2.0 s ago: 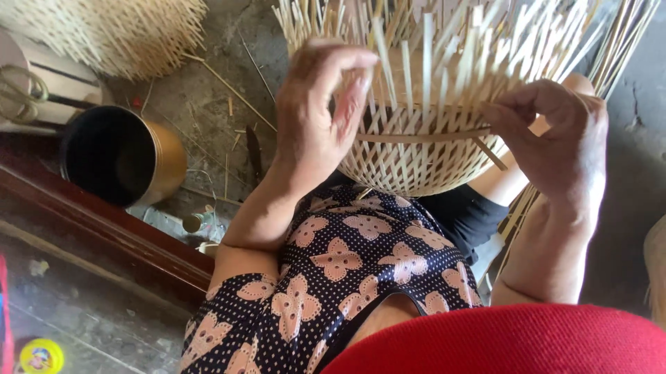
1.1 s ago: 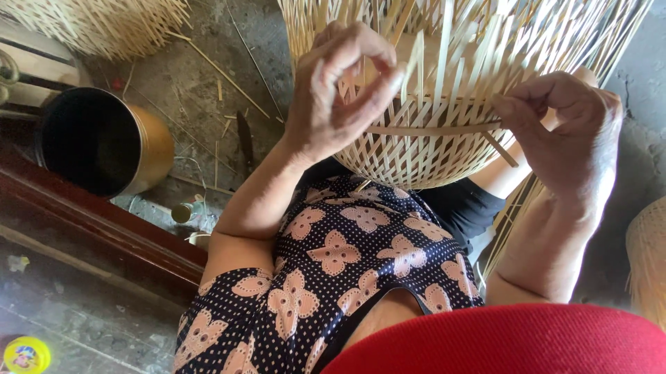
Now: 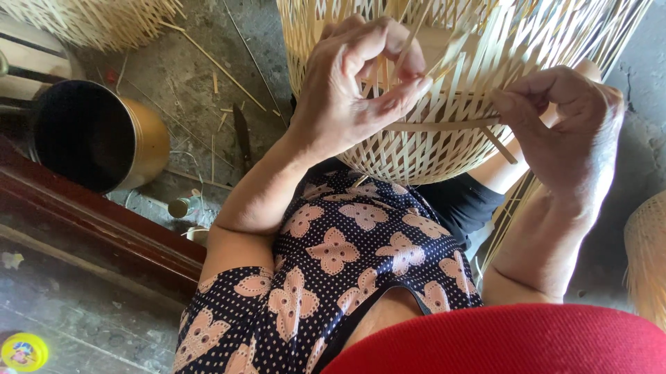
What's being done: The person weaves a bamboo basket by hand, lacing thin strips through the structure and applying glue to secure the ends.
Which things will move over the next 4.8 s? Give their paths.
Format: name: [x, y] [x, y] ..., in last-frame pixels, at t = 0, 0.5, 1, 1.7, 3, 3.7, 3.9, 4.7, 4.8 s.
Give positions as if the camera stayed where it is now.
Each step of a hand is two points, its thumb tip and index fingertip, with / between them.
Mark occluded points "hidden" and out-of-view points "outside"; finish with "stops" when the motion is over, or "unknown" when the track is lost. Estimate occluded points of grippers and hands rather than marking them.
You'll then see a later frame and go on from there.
unfinished woven bamboo basket: [432, 78] [441, 76] [447, 74] [453, 73] [463, 77] [457, 80] stops
left hand: [422, 76]/[405, 75] [431, 67]/[428, 49] [449, 79]/[442, 16] [478, 78]/[491, 15] [476, 82]/[497, 6] [464, 66]/outside [466, 74]/[499, 3] [471, 78]/[517, 7] [461, 75]/[513, 4]
right hand: [501, 94]/[511, 100] [499, 96]/[507, 98] [490, 96]/[499, 104] [488, 99]/[503, 101] [487, 97]/[502, 99] [483, 97]/[501, 103] [482, 98]/[500, 102] [492, 91]/[501, 96] [490, 93]/[506, 99]

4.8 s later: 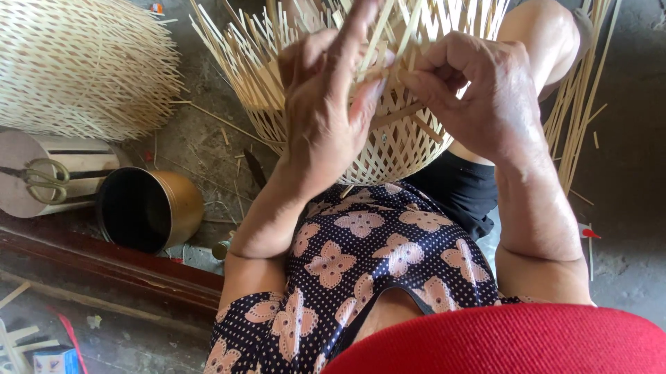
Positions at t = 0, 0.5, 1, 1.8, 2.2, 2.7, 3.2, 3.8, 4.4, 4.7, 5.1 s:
unfinished woven bamboo basket: [364, 78] [360, 85] [410, 76] [436, 53] [425, 71] [370, 75] [362, 72] [362, 73] [363, 78] [372, 80] [371, 81]
long thin bamboo strip: hidden hidden hidden hidden [652, 217] [612, 83] [591, 54] [554, 33] [551, 48] [554, 51] [546, 44]
left hand: [378, 72]/[353, 10] [379, 100]/[360, 69] [368, 107]/[374, 91] [388, 90]/[364, 62] [412, 111]/[419, 85] [390, 111]/[390, 96] [396, 114]/[393, 89] [398, 114]/[392, 85] [391, 116]/[390, 88] stops
right hand: [410, 78]/[429, 77] [477, 126]/[487, 130] [583, 178]/[586, 177] [538, 195]/[540, 194] [634, 159]/[628, 159] [444, 107]/[467, 106] [436, 93]/[457, 94] [436, 95]/[459, 93] [424, 106]/[459, 110] stops

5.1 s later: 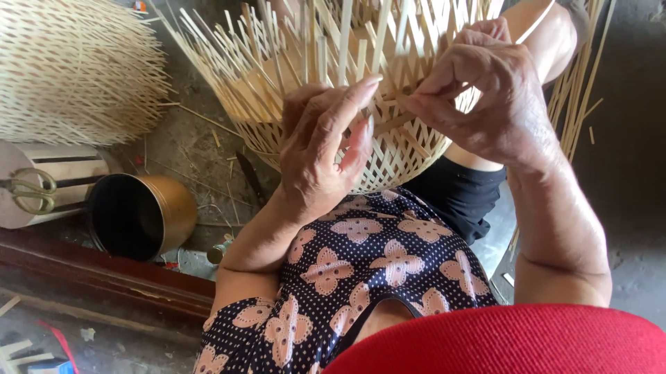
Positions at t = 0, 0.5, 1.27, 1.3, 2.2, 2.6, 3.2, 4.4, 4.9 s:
unfinished woven bamboo basket: [349, 78] [344, 79] [340, 76] [340, 76] [419, 66] [428, 44] [424, 58] [346, 80] [343, 81]
long thin bamboo strip: [527, 35] [532, 38] [483, 59] [484, 60] [444, 39] [472, 9] [574, 21] [492, 32] [483, 28]
small glue bottle with red nozzle: [604, 181] [604, 181] [604, 181] [604, 181] [604, 181] [599, 212] [633, 196] [453, 116] [441, 111]
left hand: [369, 113]/[363, 89] [375, 119]/[365, 90] [379, 118]/[363, 89] [378, 118]/[363, 89] [369, 94]/[363, 73] [355, 100]/[341, 76] [394, 101]/[405, 88] [377, 119]/[371, 99] [376, 118]/[370, 98]
right hand: [407, 99]/[440, 104] [393, 94]/[424, 91] [414, 75]/[432, 65] [411, 76]/[429, 66] [559, 214]/[574, 223] [573, 178]/[605, 205] [657, 193]/[620, 190] [442, 127]/[453, 90] [466, 113]/[435, 85]

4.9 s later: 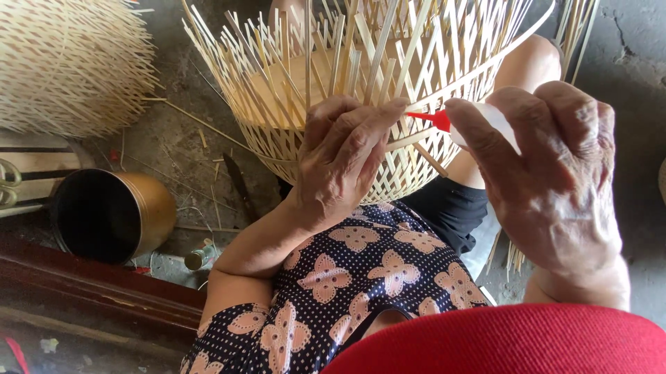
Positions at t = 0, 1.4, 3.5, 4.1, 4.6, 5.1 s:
unfinished woven bamboo basket: [364, 88] [352, 89] [385, 77] [412, 83] [419, 79] [391, 98]
long thin bamboo strip: [505, 52] [480, 61] [415, 59] [431, 41] [432, 45] [505, 82]
small glue bottle with red nozzle: [477, 125] [592, 124] [531, 205] [549, 217] [565, 228] [576, 265]
left hand: [389, 128]/[394, 107] [394, 115]/[404, 95] [346, 103]/[335, 75] [349, 89]/[338, 74] [369, 87]/[357, 64] [389, 114]/[400, 91]
right hand: [480, 129]/[457, 101] [585, 119]/[600, 110] [604, 194]/[626, 204] unknown

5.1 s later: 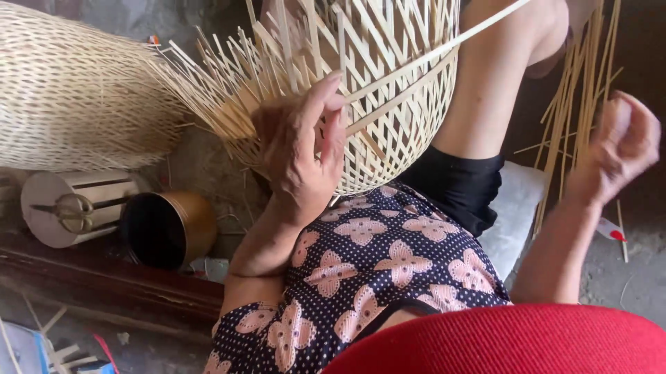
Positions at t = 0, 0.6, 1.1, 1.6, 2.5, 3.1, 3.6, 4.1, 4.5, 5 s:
unfinished woven bamboo basket: [333, 88] [325, 80] [334, 78] [312, 86] [315, 93] [304, 88] [318, 84] [327, 79] stops
long thin bamboo strip: [453, 44] [453, 39] [514, 36] [516, 44] [503, 78] [506, 112] [519, 43] [459, 51] [421, 56] [415, 68]
left hand: [345, 103]/[328, 82] [344, 107]/[322, 75] [344, 104]/[323, 77] [347, 109]/[323, 83] [381, 121]/[336, 77] [371, 101]/[351, 97] [358, 106]/[352, 108] [361, 111]/[360, 89] [360, 107]/[354, 93] [354, 104]/[321, 83]
right hand: [601, 89]/[607, 83] [466, 54]/[485, 53] [412, 58]/[422, 4] [402, 69]/[410, 15] [381, 82]/[380, 58] [373, 84]/[371, 58] [407, 112]/[408, 100] [461, 34]/[463, 17] [446, 31]/[469, 25] [438, 48]/[459, 32]

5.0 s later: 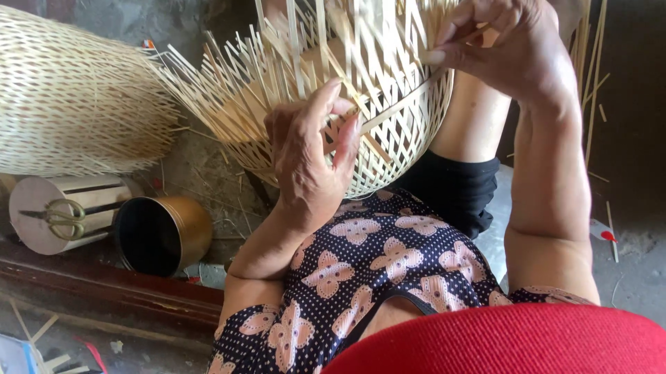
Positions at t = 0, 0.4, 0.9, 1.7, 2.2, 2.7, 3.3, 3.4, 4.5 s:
unfinished woven bamboo basket: [328, 88] [325, 92] [336, 97] [339, 102] [315, 112] [336, 107] [337, 105] [331, 108] [316, 103]
long thin bamboo strip: [414, 75] [417, 68] [469, 32] [507, 51] [516, 58] [525, 78] [527, 130] [522, 162] [526, 171]
left hand: [356, 109]/[331, 87] [357, 102]/[345, 84] [177, 135]/[129, 120] [274, 130]/[266, 103] [335, 195]/[326, 179] [342, 131]/[344, 111] [334, 131]/[339, 118] [328, 126]/[338, 118] [357, 131]/[346, 128]
right hand: [432, 57]/[452, 43] [431, 59]/[443, 40] [449, 75]/[462, 43] [422, 132]/[458, 78] [477, 79]/[487, 74] [384, 87]/[379, 70] [364, 102]/[369, 82] [373, 95]/[382, 78] [348, 120]/[357, 94]

